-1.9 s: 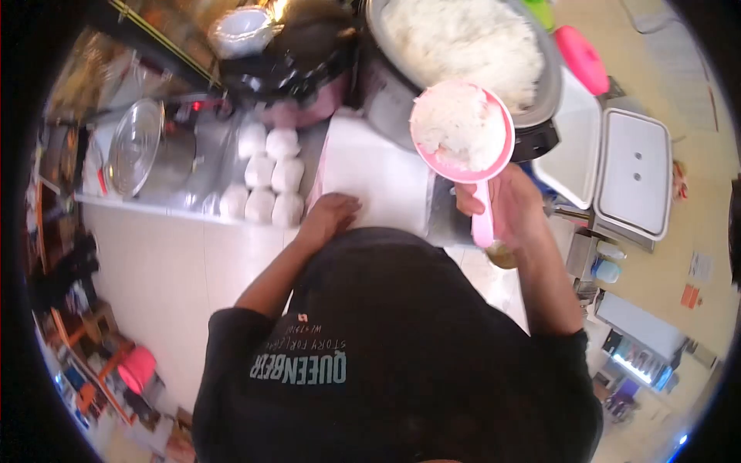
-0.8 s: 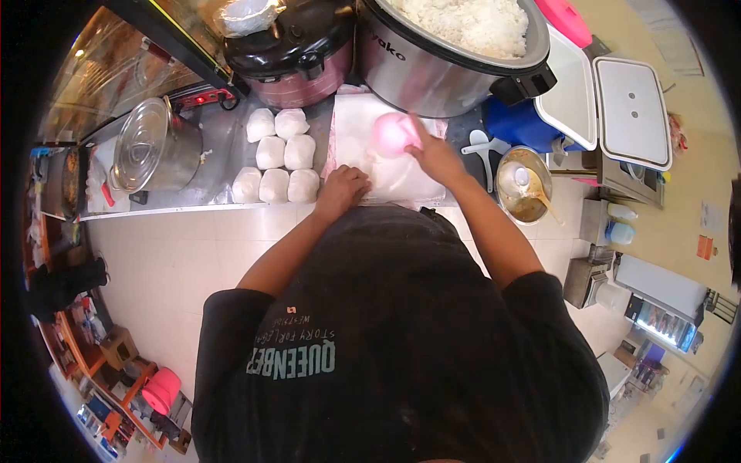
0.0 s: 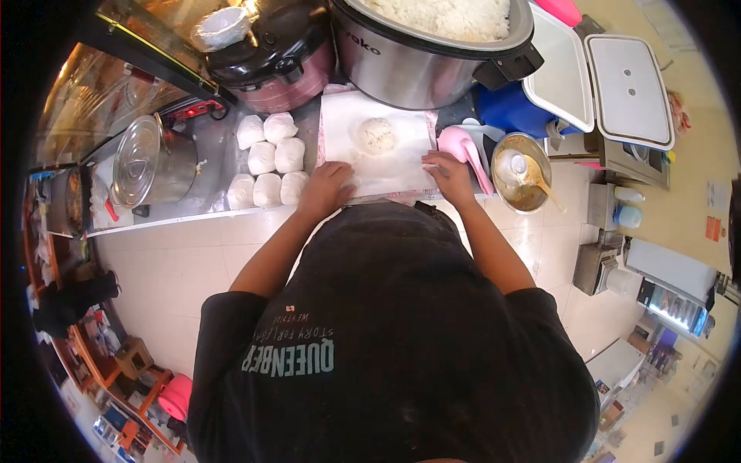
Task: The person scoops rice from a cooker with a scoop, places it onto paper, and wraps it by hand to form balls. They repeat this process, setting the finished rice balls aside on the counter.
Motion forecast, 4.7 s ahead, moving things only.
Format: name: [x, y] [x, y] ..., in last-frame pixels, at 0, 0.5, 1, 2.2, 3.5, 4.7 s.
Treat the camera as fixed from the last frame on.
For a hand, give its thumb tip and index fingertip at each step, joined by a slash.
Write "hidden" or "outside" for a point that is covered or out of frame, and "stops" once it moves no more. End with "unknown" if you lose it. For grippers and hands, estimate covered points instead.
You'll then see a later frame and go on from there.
white wrapping paper sheet: [377, 147] [378, 151] [380, 157] [379, 158] [381, 156] [385, 165]
left hand: [353, 187]/[352, 169] [339, 193]/[345, 181] [337, 159]/[332, 172] [336, 158]/[328, 161] [353, 146]/[366, 129] [370, 159]/[381, 142]
right hand: [427, 170]/[424, 162] [433, 179]/[432, 172] [427, 153]/[431, 165] [421, 151]/[426, 145] [414, 149]/[414, 148] [431, 154]/[432, 152]

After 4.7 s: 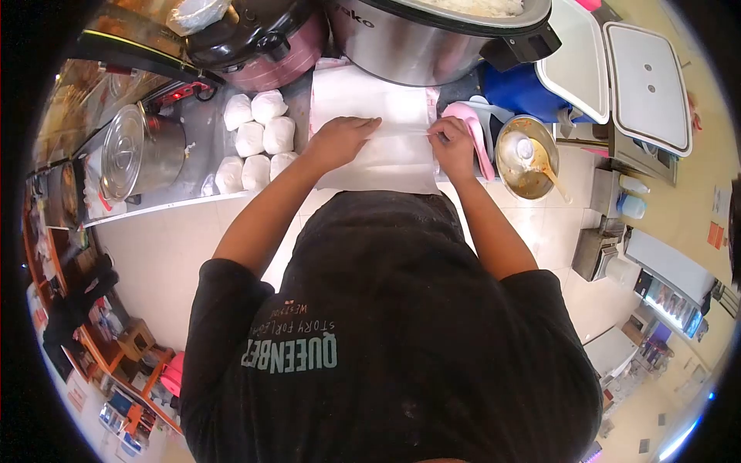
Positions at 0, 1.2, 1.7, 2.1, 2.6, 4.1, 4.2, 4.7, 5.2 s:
pink plastic rice scoop: [462, 119] [462, 119] [462, 119] [462, 119] [462, 119] [443, 128] [449, 86] outside outside
white wrapping paper sheet: [382, 142] [374, 145] [372, 147] [373, 149] [381, 123] [226, 137] [222, 142] stops
left hand: [364, 140]/[377, 121] [352, 129]/[352, 119] [350, 146]/[350, 139] [350, 160]/[351, 149] [364, 154]/[353, 124] [219, 140]/[211, 120] [294, 146]/[296, 120] [377, 157]/[377, 126] [378, 155]/[377, 125]
right hand: [431, 135]/[432, 132] [391, 135]/[393, 121] [394, 147]/[392, 138] [396, 162]/[391, 144] [361, 138]/[370, 111] [472, 147]/[469, 111] [486, 108]/[482, 59] outside outside

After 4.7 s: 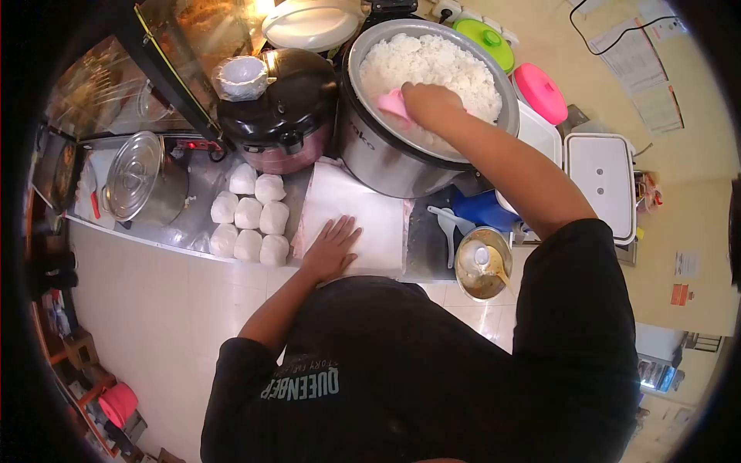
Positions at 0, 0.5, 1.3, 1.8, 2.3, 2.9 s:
pink plastic rice scoop: [395, 105] [427, 124] [351, 229] [360, 230] [425, 236] [425, 236]
white wrapping paper sheet: [357, 222] [357, 222] [357, 222] [357, 222] [350, 234] [358, 242]
portion of white rice: hidden [424, 127] [368, 202] [342, 239] [342, 239] hidden
left hand: [355, 255]/[359, 228] [356, 253]/[360, 227] [321, 277]/[325, 258] [308, 296]/[322, 272] [309, 263]/[314, 250] [315, 247]/[310, 258]
right hand: [411, 99]/[413, 97] [455, 131]/[449, 123] [374, 243]/[372, 211] [376, 248]/[383, 212] [393, 283]/[407, 241] [401, 251]/[405, 264]

